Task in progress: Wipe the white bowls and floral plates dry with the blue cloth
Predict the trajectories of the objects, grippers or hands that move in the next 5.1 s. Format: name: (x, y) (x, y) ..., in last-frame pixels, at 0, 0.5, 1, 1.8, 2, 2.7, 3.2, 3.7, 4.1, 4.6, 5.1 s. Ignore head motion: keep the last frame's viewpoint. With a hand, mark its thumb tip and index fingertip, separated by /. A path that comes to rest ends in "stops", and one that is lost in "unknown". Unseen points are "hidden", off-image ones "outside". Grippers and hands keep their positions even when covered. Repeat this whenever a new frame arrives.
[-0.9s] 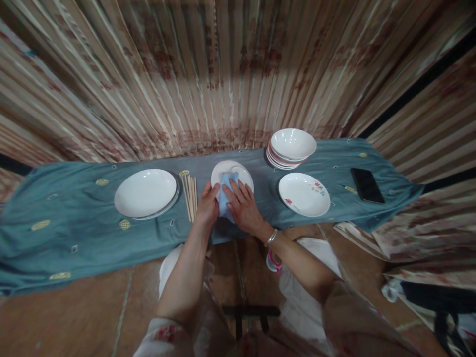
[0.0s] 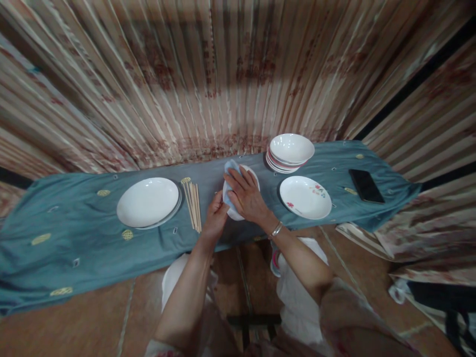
white floral plate: (241, 192) (240, 193) (239, 194) (236, 189) (231, 190) (228, 191) (225, 191) (222, 193) (220, 194) (224, 190) (235, 187)
blue cloth: (231, 178) (245, 181) (253, 189) (249, 182) (243, 183) (246, 191) (247, 202) (247, 202) (243, 204) (229, 205) (223, 191)
left hand: (234, 199)/(232, 189) (234, 201)/(234, 195) (234, 202)/(233, 197) (228, 206)/(225, 195) (213, 196)/(213, 193) (210, 194)/(209, 195) (205, 191)/(207, 192) (204, 194)/(206, 192) (203, 195)/(203, 191) (210, 193)/(207, 192) (217, 195)/(218, 195)
right hand: (229, 192)/(222, 176) (242, 170)/(237, 163) (256, 174)/(248, 178) (254, 169)/(248, 162) (246, 175)/(243, 163) (252, 179)/(248, 172) (250, 194)/(249, 183) (244, 205)/(243, 191) (241, 219)/(238, 199) (233, 221)/(220, 207) (220, 204)/(213, 186)

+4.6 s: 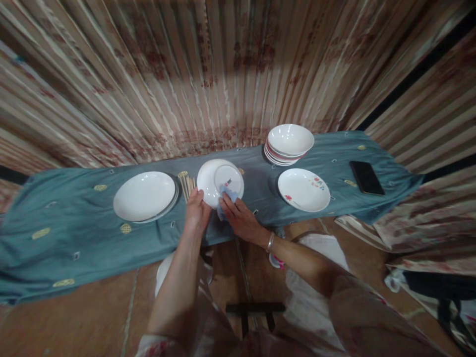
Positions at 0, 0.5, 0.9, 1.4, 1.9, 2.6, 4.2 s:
white floral plate: (220, 183) (231, 181) (233, 182) (228, 183) (226, 183) (221, 186) (231, 185)
blue cloth: (226, 199) (220, 185) (223, 177) (242, 169) (244, 179) (236, 189) (223, 182)
left hand: (207, 186)/(203, 186) (213, 189)/(214, 189) (214, 189)/(215, 190) (209, 189)/(211, 191) (206, 187)/(207, 190) (202, 188)/(204, 184) (212, 188)/(217, 185)
right hand: (230, 214)/(217, 201) (216, 197)/(209, 180) (218, 180)/(214, 166) (246, 160)/(239, 160) (251, 169)/(243, 173) (240, 185)/(240, 176) (215, 196)/(214, 173)

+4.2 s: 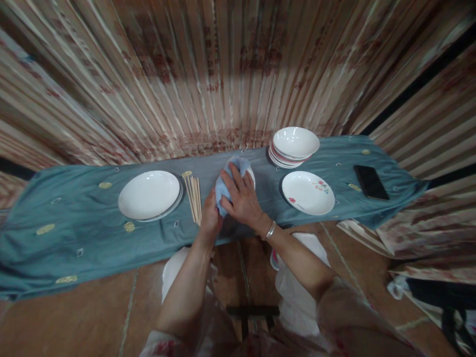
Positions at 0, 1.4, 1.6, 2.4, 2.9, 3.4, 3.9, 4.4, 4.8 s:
white floral plate: (236, 185) (249, 188) (243, 190) (238, 192) (239, 193) (239, 192) (241, 191) (243, 189) (245, 190)
blue cloth: (228, 182) hidden (263, 175) (259, 184) (259, 179) (251, 193) (251, 209) (229, 195) (231, 179)
left hand: (217, 188)/(222, 185) (245, 213)/(259, 205) (238, 213)/(253, 207) (232, 212)/(219, 195) (232, 209)/(230, 205) (232, 207)/(230, 202) (232, 205)/(225, 194) (232, 203)/(224, 189) (236, 204)/(227, 188)

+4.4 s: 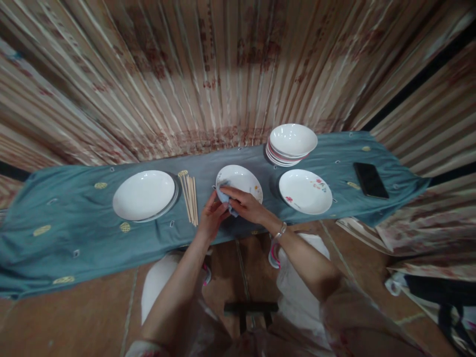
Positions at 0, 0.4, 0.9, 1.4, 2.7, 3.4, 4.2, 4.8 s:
blue cloth: (225, 195) (226, 179) (245, 172) (257, 195) (236, 184) (240, 208) (234, 210) (252, 219)
left hand: (227, 204)/(220, 189) (231, 204)/(222, 187) (232, 205)/(223, 187) (232, 204)/(222, 187) (232, 205)/(224, 187) (228, 200)/(223, 187) (220, 196)/(225, 189) (228, 202)/(222, 189)
right hand: (230, 201)/(217, 190) (229, 187)/(219, 170) (244, 185)/(240, 170) (256, 198)/(254, 200) (235, 192)/(230, 179) (243, 206)/(237, 203) (229, 208)/(222, 202) (245, 216)/(237, 213)

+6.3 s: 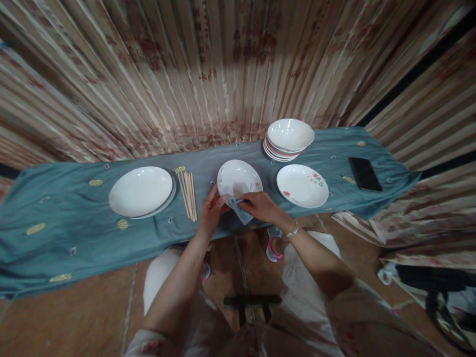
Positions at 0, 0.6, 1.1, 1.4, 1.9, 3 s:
white floral plate: (239, 184) (240, 184) (264, 190) (288, 186) (309, 185) (305, 184)
blue cloth: (240, 209) (250, 196) (304, 181) (317, 203) (336, 200) (325, 183)
left hand: (228, 196)/(221, 183) (227, 193)/(224, 184) (244, 198)/(242, 189) (264, 193)/(261, 185) (286, 194)/(282, 197) (282, 187)/(276, 192)
right hand: (240, 203)/(238, 204) (244, 184)/(241, 191) (301, 170)/(299, 173) (306, 183)/(307, 191) (327, 183)/(328, 188) (321, 179)/(327, 182)

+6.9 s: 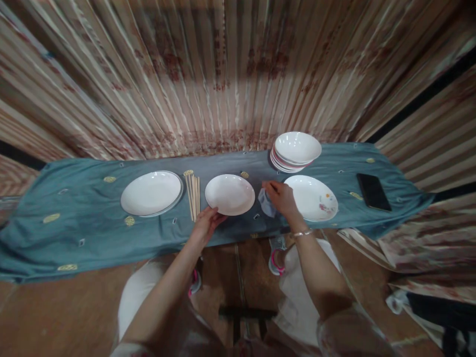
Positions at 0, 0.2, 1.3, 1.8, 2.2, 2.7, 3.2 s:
blue cloth: (266, 201) (253, 191) (218, 208) (216, 191) (228, 182) (244, 183) (252, 198)
left hand: (220, 208)/(218, 208) (221, 210)/(221, 208) (217, 200)/(215, 194) (220, 201)/(216, 191) stops
right hand: (263, 184)/(263, 192) (255, 186)/(252, 181) (224, 208)/(211, 204) (221, 192)/(212, 186) (229, 180)/(226, 174) (247, 181)/(243, 181) (255, 195)/(251, 198)

